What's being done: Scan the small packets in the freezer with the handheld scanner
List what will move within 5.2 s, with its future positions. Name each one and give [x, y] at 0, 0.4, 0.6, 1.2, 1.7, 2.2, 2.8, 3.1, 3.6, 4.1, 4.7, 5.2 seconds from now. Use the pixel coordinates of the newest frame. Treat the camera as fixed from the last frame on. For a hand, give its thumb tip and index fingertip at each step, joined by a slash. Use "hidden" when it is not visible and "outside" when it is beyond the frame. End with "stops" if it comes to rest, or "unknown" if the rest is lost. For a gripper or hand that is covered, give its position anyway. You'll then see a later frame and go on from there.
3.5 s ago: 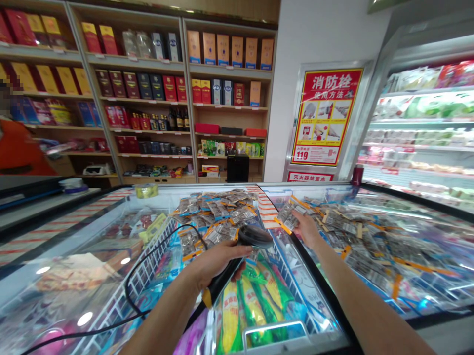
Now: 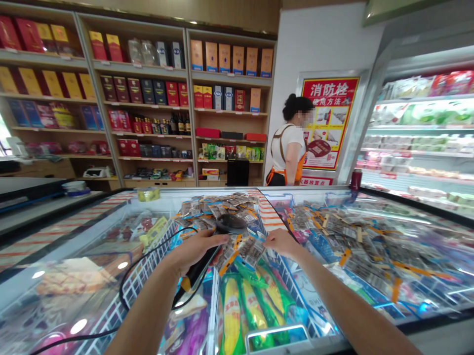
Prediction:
black and yellow handheld barcode scanner: [215, 246] [225, 251] [236, 255] [239, 256] [238, 256] [239, 256] [240, 257] [240, 257] [239, 256] [232, 252] [210, 241] [203, 238]
small blue-edged snack packet: [253, 250] [276, 220] [283, 217] [282, 218] [284, 215] [283, 216] [283, 215] [283, 215] [282, 217] [283, 218] hidden hidden
small orange-edged snack packet: hidden hidden hidden hidden hidden hidden hidden hidden hidden hidden [225, 253] [224, 240]
left hand: [232, 236]/[222, 253] [244, 245]/[236, 257] [253, 250]/[246, 260] [256, 249]/[249, 260] [255, 248]/[247, 260] [255, 247]/[248, 258] [255, 248]/[250, 258] [255, 247]/[249, 258] [255, 247]/[249, 258] [248, 241]/[242, 254] [227, 228]/[220, 243] [217, 224]/[215, 240]
right hand: [265, 243]/[274, 248] [286, 211]/[286, 213] [294, 208]/[294, 210] [294, 208]/[294, 211] [296, 206]/[295, 209] [294, 207]/[293, 210] [295, 207]/[293, 210] [294, 207]/[294, 210] [294, 208]/[294, 210] [295, 208]/[295, 210] [291, 208]/[290, 210] [226, 253]/[224, 234]

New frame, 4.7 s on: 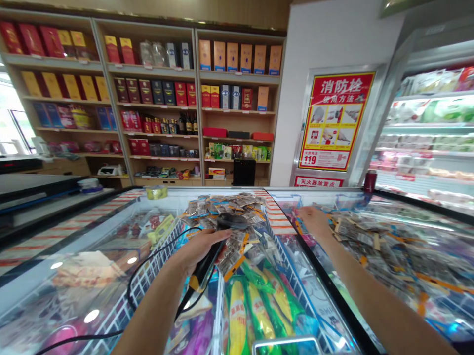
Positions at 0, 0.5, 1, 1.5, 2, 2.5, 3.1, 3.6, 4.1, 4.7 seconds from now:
black and yellow handheld barcode scanner: [216, 244] [209, 240] [219, 248] [242, 259] [248, 262] [248, 262] [248, 259] [232, 249] [210, 241] [209, 243]
small orange-edged snack packet: [232, 256] [231, 242] [281, 219] [297, 219] [292, 222] [293, 221] [296, 220] [305, 218] [321, 227] hidden
left hand: [234, 230]/[227, 246] [224, 225]/[221, 242] [236, 233]/[229, 246] [261, 252]/[253, 262] [267, 253]/[260, 265] [267, 253]/[261, 266] [263, 250]/[262, 263] [249, 240]/[243, 251] [228, 228]/[222, 243] [227, 229]/[220, 240]
right hand: [301, 210]/[299, 213] [232, 256]/[230, 235] [283, 224]/[285, 221] [298, 213]/[297, 209] [295, 214]/[293, 210] [299, 213]/[298, 209] [301, 213]/[299, 211] [312, 211]/[312, 212] unknown

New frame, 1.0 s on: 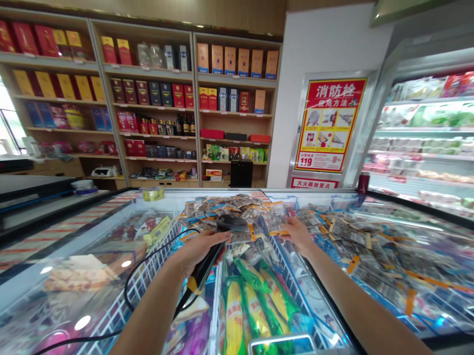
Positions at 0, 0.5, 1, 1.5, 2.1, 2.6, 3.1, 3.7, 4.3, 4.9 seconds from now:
black and yellow handheld barcode scanner: [216, 248] [238, 259] [244, 261] [245, 261] [244, 259] [229, 249] [207, 241] [207, 243] [214, 246] [220, 250]
small orange-edged snack packet: [277, 219] [292, 219] [287, 222] [288, 221] [291, 220] [300, 218] [315, 226] hidden hidden hidden
small orange-edged snack packet: hidden hidden hidden hidden hidden hidden hidden [249, 229] [259, 233] [267, 236]
left hand: [233, 233]/[226, 246] [257, 251]/[249, 261] [263, 252]/[256, 265] [263, 252]/[257, 265] [259, 249]/[258, 262] [245, 239]/[239, 251] [225, 228]/[219, 243] [224, 229]/[217, 240] [231, 232]/[226, 245] [238, 237]/[230, 252]
right hand: [279, 224]/[281, 221] [294, 213]/[293, 209] [291, 215]/[289, 211] [294, 213]/[293, 210] [297, 213]/[295, 211] [307, 212]/[307, 212] unknown

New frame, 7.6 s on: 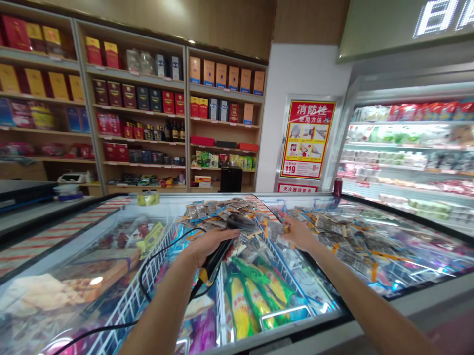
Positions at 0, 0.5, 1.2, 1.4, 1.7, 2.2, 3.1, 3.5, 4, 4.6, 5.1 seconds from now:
black and yellow handheld barcode scanner: [223, 244] [232, 234] [229, 249] [235, 253] [243, 257] [242, 255] [228, 246] [207, 235] [206, 241] [213, 248] [228, 253]
small orange-edged snack packet: [274, 231] [258, 242] [279, 222] [284, 220] [283, 221] [281, 223] hidden hidden hidden hidden hidden
small beige-edged snack packet: hidden hidden hidden hidden hidden hidden hidden hidden [247, 227] [267, 225] [270, 221]
left hand: [243, 231]/[235, 245] [251, 224]/[243, 236] [246, 241]/[238, 252] [254, 246]/[246, 255] [260, 248]/[254, 257] [257, 245]/[256, 258] [242, 232]/[241, 244] [223, 222]/[218, 236] [221, 228]/[217, 246] [231, 234]/[222, 251] [245, 242]/[238, 257]
right hand: [284, 237]/[281, 231] [271, 256]/[267, 253] [283, 212]/[283, 213] stops

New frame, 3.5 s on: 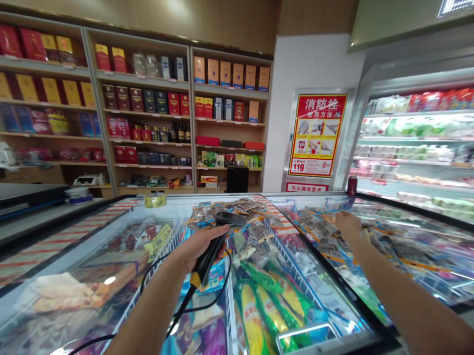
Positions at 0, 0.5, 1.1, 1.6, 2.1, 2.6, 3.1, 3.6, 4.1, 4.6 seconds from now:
black and yellow handheld barcode scanner: [216, 242] [215, 248] [223, 256] [240, 262] [241, 264] [241, 266] [242, 265] [242, 265] [228, 253] [235, 264]
small beige-edged snack packet: hidden [257, 229] [280, 228] [283, 224] [283, 223] [284, 222] [284, 222] stops
left hand: [233, 227]/[227, 242] [231, 233]/[227, 253] [242, 240]/[233, 258] [258, 250]/[251, 266] [257, 248]/[253, 264] [256, 249]/[255, 265] [256, 248]/[255, 263] [256, 249]/[255, 264] [240, 235]/[242, 250] [249, 244]/[251, 263]

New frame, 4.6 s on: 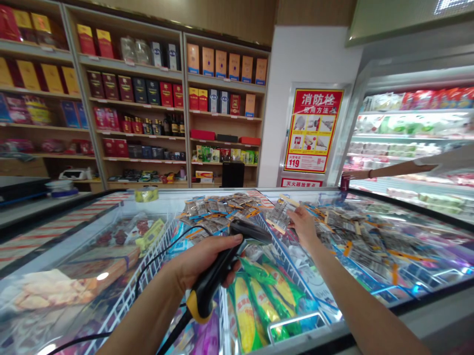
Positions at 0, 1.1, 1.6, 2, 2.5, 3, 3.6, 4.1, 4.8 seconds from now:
black and yellow handheld barcode scanner: [226, 257] [227, 257] [200, 242] [192, 241] [204, 249] [209, 252] [224, 258] [229, 261] [226, 258]
small beige-edged snack packet: [281, 214] [276, 218] [310, 214] hidden hidden hidden hidden hidden hidden
small orange-edged snack packet: hidden hidden hidden hidden [263, 220] [272, 225] [279, 220] [276, 219] [277, 212]
left hand: [241, 237]/[243, 255] [243, 235]/[243, 253] [219, 223]/[212, 246] [212, 222]/[205, 245] [226, 230]/[217, 249] [231, 233]/[221, 251] [241, 238]/[235, 256] [246, 240]/[244, 257] [243, 237]/[242, 255]
right hand: [286, 211]/[290, 211] [282, 213]/[285, 213] [311, 208]/[314, 210] unknown

